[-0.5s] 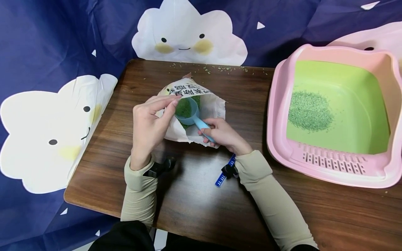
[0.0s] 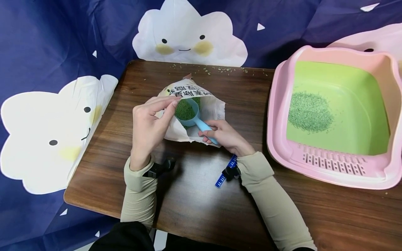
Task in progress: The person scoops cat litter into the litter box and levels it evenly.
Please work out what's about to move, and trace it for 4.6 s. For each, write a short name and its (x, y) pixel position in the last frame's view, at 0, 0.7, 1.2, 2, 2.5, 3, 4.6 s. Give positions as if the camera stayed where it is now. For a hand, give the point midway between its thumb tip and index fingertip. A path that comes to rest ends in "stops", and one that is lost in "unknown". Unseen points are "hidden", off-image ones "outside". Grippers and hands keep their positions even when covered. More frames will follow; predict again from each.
light blue plastic scoop: (194, 119) (196, 118) (199, 121) (201, 121) (202, 120) (205, 121) (214, 121)
right hand: (206, 129) (211, 128) (215, 130) (219, 128) (222, 128) (226, 129) (241, 130)

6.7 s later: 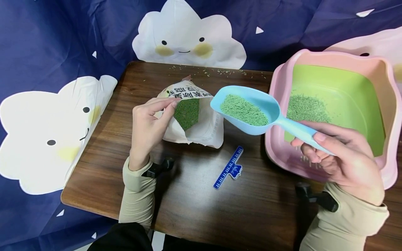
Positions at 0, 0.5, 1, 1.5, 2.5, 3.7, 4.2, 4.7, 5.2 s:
light blue plastic scoop: (266, 117) (292, 107) (322, 101) (352, 101) (339, 111) (328, 118) (329, 121) (329, 124) (330, 126)
right hand: (311, 130) (332, 126) (363, 123) (390, 127) (369, 129) (350, 131) (349, 133) (351, 136) (352, 136)

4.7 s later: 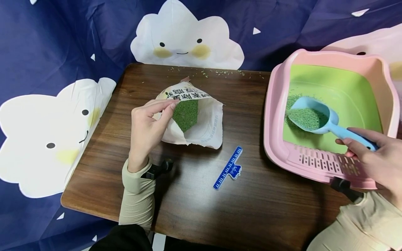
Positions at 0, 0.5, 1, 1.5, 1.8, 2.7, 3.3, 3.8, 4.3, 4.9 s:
light blue plastic scoop: (327, 123) (328, 125) (331, 128) (334, 123) (333, 123) (353, 101) (285, 124) (236, 130) (215, 129) (209, 125)
right hand: (348, 134) (350, 134) (355, 135) (360, 135) (360, 135) (382, 132) (334, 136) (270, 136) (237, 133) (224, 127)

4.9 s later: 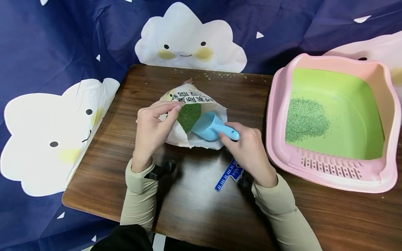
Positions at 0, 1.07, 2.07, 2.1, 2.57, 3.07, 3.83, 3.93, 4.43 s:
light blue plastic scoop: (212, 127) (204, 119) (194, 115) (194, 115) (195, 114) (195, 116) (198, 118) (199, 118) (204, 118)
right hand: (227, 129) (217, 130) (205, 124) (205, 124) (207, 122) (212, 124) (220, 125) (220, 124) (226, 125)

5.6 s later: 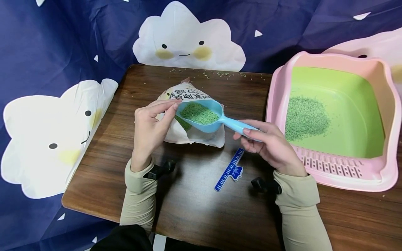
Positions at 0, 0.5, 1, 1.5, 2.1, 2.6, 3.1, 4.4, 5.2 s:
light blue plastic scoop: (214, 119) (220, 120) (228, 120) (238, 122) (254, 120) (283, 112) (327, 101) (372, 101) (365, 111)
right hand: (243, 128) (251, 129) (263, 131) (277, 132) (297, 132) (328, 129) (368, 131) (399, 131) (390, 131)

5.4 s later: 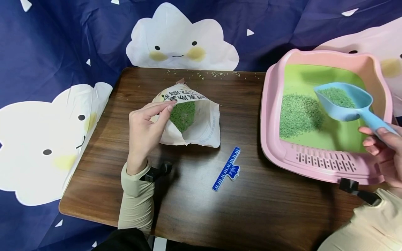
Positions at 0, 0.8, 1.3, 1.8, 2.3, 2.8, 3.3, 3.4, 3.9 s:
light blue plastic scoop: (357, 108) (364, 115) (365, 119) (364, 122) (364, 124) (364, 129) (363, 134) (363, 134) (358, 138)
right hand: (377, 127) (377, 131) (377, 133) (374, 134) (377, 137) (381, 141) (380, 145) (380, 145) (378, 148)

